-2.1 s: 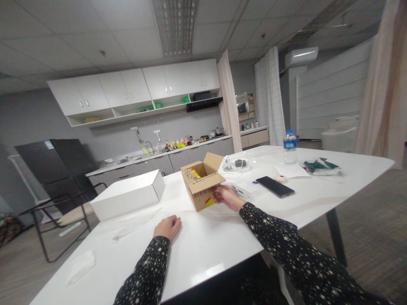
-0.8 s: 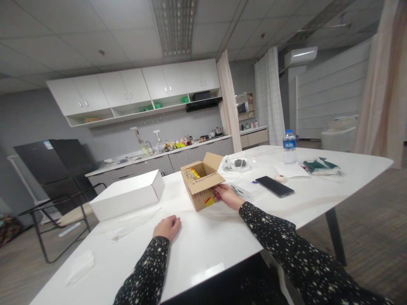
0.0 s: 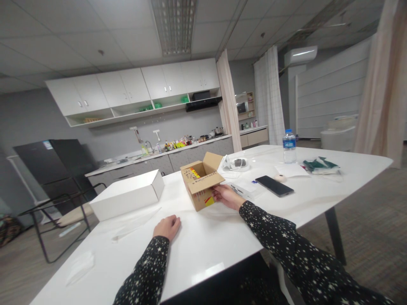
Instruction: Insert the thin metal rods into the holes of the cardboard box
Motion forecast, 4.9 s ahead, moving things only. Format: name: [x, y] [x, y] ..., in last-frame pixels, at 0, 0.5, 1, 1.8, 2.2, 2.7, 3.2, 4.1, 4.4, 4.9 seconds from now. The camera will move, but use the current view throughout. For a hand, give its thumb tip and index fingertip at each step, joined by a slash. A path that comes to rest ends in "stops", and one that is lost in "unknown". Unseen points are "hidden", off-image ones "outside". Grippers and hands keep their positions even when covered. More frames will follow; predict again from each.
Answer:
right hand: [213, 188]/[214, 190] [211, 188]/[213, 189] [213, 188]/[215, 188] [213, 187]/[215, 188] [210, 189]/[212, 191] [210, 188]/[211, 190] [208, 192]/[209, 195] [207, 194]/[207, 195] stops

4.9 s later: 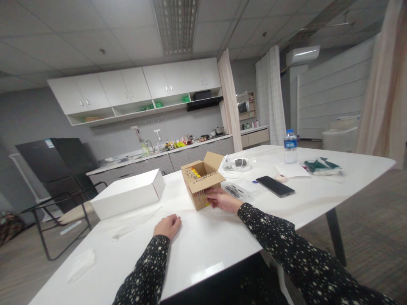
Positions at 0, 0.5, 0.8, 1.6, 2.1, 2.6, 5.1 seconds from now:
left hand: [179, 218]/[176, 227] [179, 218]/[176, 227] [179, 218]/[176, 227] [179, 218]/[176, 227] [179, 218]/[176, 227] [179, 218]/[176, 227] [194, 187]/[194, 195]
right hand: [206, 196]/[206, 194] [207, 197]/[206, 195] [206, 199]/[204, 198] [206, 198]/[202, 195] [206, 200]/[202, 199] [201, 206]/[198, 205] [199, 199]/[197, 200]

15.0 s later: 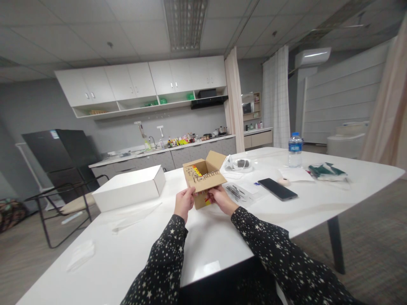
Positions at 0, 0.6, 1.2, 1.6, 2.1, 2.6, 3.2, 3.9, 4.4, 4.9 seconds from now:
right hand: [209, 191]/[209, 191] [206, 194]/[205, 194] [203, 198]/[201, 198] [202, 197]/[200, 198] [202, 205]/[204, 209] [203, 207]/[204, 212] [205, 196]/[206, 201] [209, 192]/[207, 189] [196, 182]/[194, 176] [194, 181]/[193, 180]

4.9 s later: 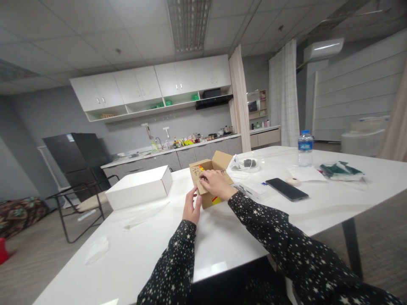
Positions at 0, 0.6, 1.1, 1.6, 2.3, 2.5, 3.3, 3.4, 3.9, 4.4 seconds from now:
thin metal rod: hidden hidden [199, 168] [198, 165] [200, 162] [195, 163] [197, 163] [196, 163] [195, 162] [197, 159]
left hand: [200, 197]/[197, 188] [199, 198]/[197, 196] [203, 202]/[201, 204] [203, 204]/[202, 207] stops
right hand: [201, 180]/[200, 180] [200, 178]/[201, 179] [198, 173]/[200, 172] [196, 171]/[198, 166] [197, 167]/[198, 166] [194, 168]/[195, 168] [195, 167]/[195, 166] [195, 167]/[196, 166] [194, 166]/[195, 166] [195, 161]/[195, 163]

